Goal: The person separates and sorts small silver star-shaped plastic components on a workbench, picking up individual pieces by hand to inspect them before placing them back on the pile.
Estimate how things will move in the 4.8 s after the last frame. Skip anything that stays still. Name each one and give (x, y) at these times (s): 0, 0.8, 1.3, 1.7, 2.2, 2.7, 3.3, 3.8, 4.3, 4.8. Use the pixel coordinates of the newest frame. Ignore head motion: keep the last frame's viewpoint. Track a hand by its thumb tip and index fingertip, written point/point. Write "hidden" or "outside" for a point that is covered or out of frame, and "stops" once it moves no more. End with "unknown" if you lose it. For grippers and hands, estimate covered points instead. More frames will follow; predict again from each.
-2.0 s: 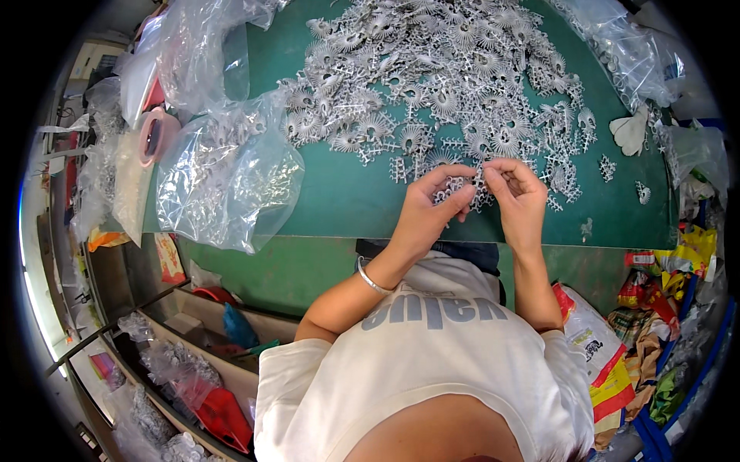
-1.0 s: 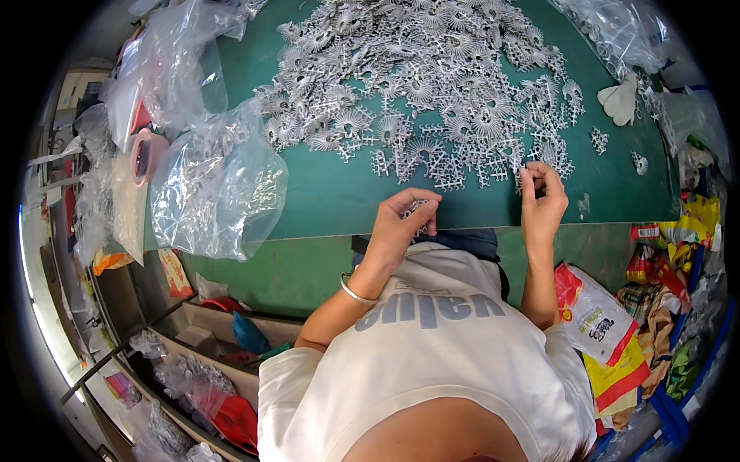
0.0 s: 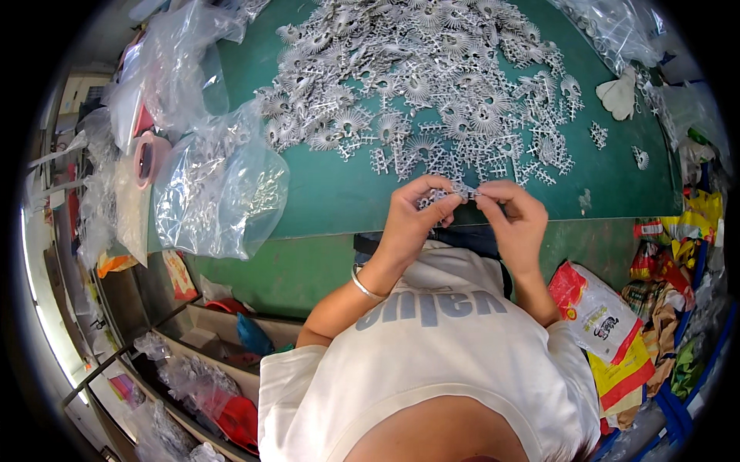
bunch of silver branch-shaped pieces: (432, 201) (417, 160) (459, 191) (462, 195) (460, 209) (475, 205) (475, 213) (480, 214) (487, 202) (481, 205)
left hand: (457, 199)/(455, 191) (444, 154)/(438, 148) (483, 196)/(483, 179) (484, 199)/(483, 185) (471, 188)/(476, 183) (491, 197)/(495, 183) (487, 197)/(489, 189) (492, 194)/(497, 185) (496, 178)/(503, 171) (492, 182)/(497, 176)
right hand: (479, 201)/(483, 192) (525, 179)/(533, 169) (509, 197)/(513, 188) (508, 202)/(519, 189) (486, 215)/(488, 214) (509, 202)/(509, 203) (536, 173)/(538, 168) (536, 181)/(542, 174) (529, 181)/(532, 175) (553, 159)/(560, 150)

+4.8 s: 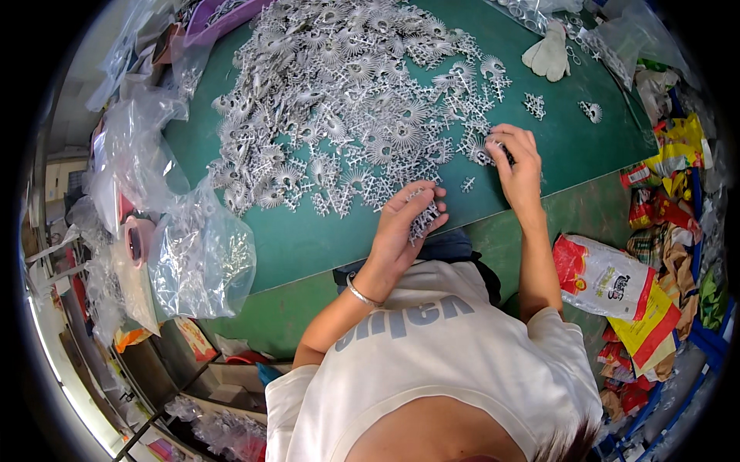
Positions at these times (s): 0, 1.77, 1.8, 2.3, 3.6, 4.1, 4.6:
bunch of silver branch-shaped pieces: (423, 218) (260, 181) (243, 184) (199, 177) hidden (166, 183) (166, 183)
left hand: (427, 193)/(432, 185) (249, 160)/(252, 153) (229, 164)/(232, 157) (195, 163)/(182, 164) (168, 195)/(175, 181) (374, 193)/(363, 168) (404, 179)/(400, 166)
right hand: (490, 148)/(494, 136) (491, 125)/(490, 113) (490, 125)/(489, 112) (233, 154)/(211, 140) (363, 216)/(352, 208) (441, 129)/(444, 120) (483, 109)/(472, 122)

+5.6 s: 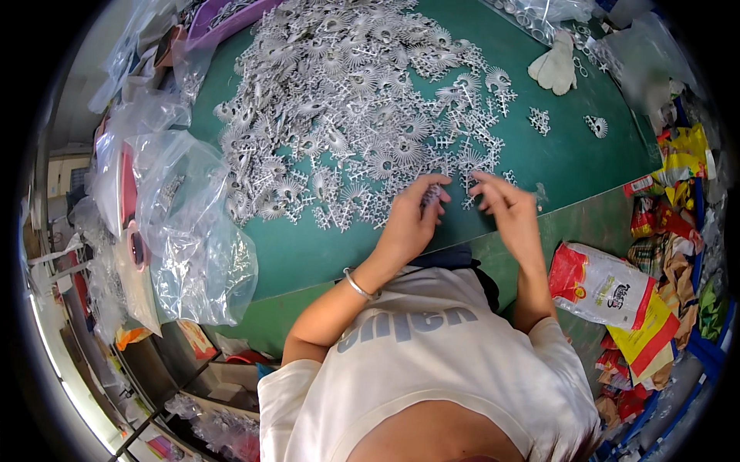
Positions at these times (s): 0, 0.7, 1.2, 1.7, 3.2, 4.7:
second bunch of silver branch-shaped pieces: (432, 196) (433, 145) (433, 107) (440, 128) hidden (465, 158)
small tangled cluster of silver pieces: (539, 121) (539, 121) (539, 121) (539, 121) (538, 123) (506, 144)
left hand: (436, 202)/(444, 181) (463, 104)/(469, 89) (424, 97)/(451, 99) (428, 116)/(459, 119) (433, 93)/(430, 80) (499, 151)/(495, 157)
right hand: (484, 187)/(476, 177) (506, 118)/(513, 111) (508, 125)/(496, 117) (502, 155)/(485, 129) (536, 132)/(548, 121) (501, 157)/(512, 146)

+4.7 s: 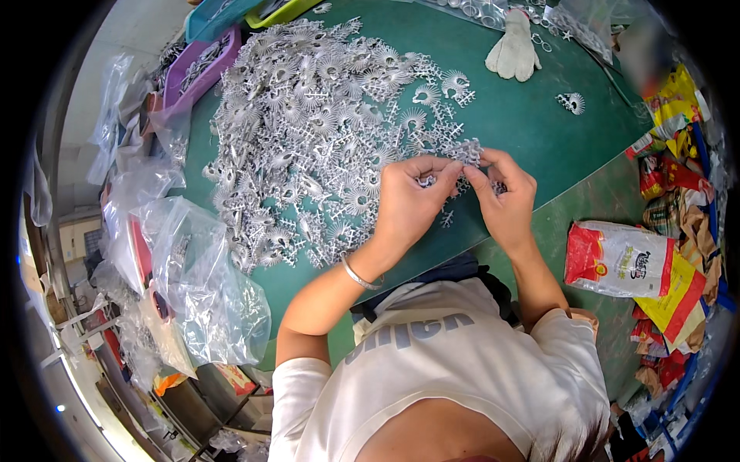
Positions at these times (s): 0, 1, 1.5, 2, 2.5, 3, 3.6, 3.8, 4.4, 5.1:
second bunch of silver branch-shaped pieces: (427, 180) (393, 212) (389, 237) (391, 246) (367, 235) (372, 241) (387, 254) (375, 250) (390, 255) hidden
small tangled cluster of silver pieces: (466, 155) (445, 211) (431, 209) (424, 208) (404, 206) (409, 208) (414, 222) (411, 216) (412, 217) hidden
left hand: (459, 165)/(458, 171) (433, 203)/(437, 185) (420, 211)/(412, 207) (412, 213)/(405, 207) (393, 210)/(390, 207) (399, 213)/(400, 209) (406, 225)/(402, 220) (398, 223)/(394, 215) (406, 223)/(401, 218) (349, 171)/(343, 166)
right hand: (467, 168)/(476, 153) (446, 225)/(464, 197) (437, 226)/(446, 222) (425, 215)/(436, 214) (422, 206)/(434, 205) (425, 212)/(437, 213) (431, 216)/(435, 209) (434, 221)/(438, 218) (420, 225)/(437, 231) (488, 189)/(494, 175)

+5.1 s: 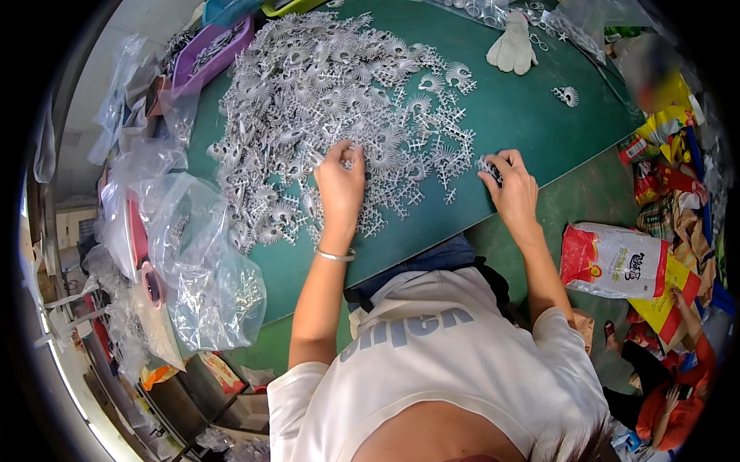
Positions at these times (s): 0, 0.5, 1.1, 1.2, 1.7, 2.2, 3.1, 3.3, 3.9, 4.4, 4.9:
second bunch of silver branch-shaped pieces: hidden hidden (416, 186) (416, 185) (424, 207) (445, 200) (442, 178) (442, 177) (428, 155) (431, 178) (407, 151)
small handful of silver pieces: (489, 169) (509, 164) (472, 142) (472, 142) (474, 142) (492, 134) (509, 111) (507, 113) (494, 147) (470, 164) (486, 133)
left hand: (355, 149)/(349, 146) (439, 187)/(430, 170) (407, 188)/(424, 171) (410, 190)/(427, 171) (443, 206)/(445, 207) (451, 198)/(448, 179) (445, 163)/(454, 157) (442, 163)/(451, 157) (449, 146)/(450, 137) (456, 167)/(451, 156) (421, 147)/(419, 138)
right hand: (488, 172)/(494, 159) (488, 162)/(485, 151) (474, 172)/(475, 163) (478, 168)/(478, 158) (487, 169)/(486, 157) (490, 150)/(492, 134) (523, 106)/(510, 102) (516, 112)/(508, 106) (491, 148)/(485, 138) (475, 170)/(470, 176) (506, 138)/(512, 130)

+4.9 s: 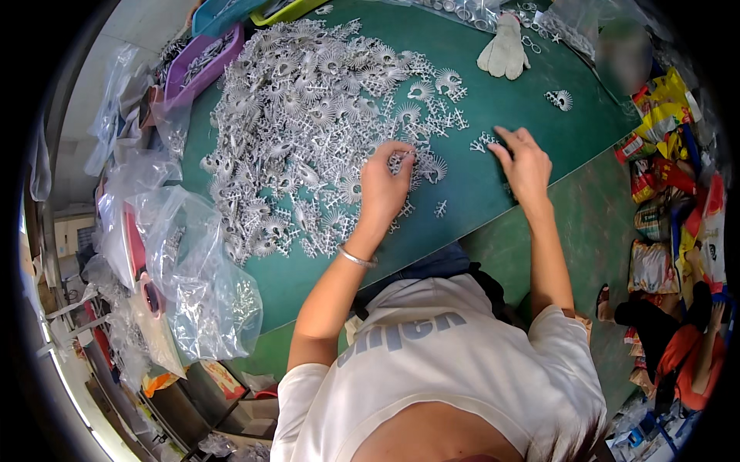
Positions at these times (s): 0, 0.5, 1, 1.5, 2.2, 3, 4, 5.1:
second bunch of silver branch-shaped pieces: (397, 163) hidden hidden hidden (383, 141) hidden (414, 125) (409, 171)
small handful of silver pieces: (476, 142) (488, 117) (499, 126) (513, 139) (498, 116) (491, 105) (493, 125) (496, 156)
left hand: (410, 158)/(409, 149) (436, 112)/(430, 109) (451, 107)/(452, 98) (451, 100)/(449, 91) (405, 132)/(413, 125) (413, 125)/(418, 110) (435, 128)/(441, 117) (419, 148)/(423, 151)
right hand: (498, 145)/(504, 137) (474, 114)/(477, 105) (486, 127)/(487, 124) (502, 136)/(497, 132) (472, 113)/(475, 112) (484, 103)/(488, 99) (491, 115)/(485, 106) (484, 125)/(476, 123)

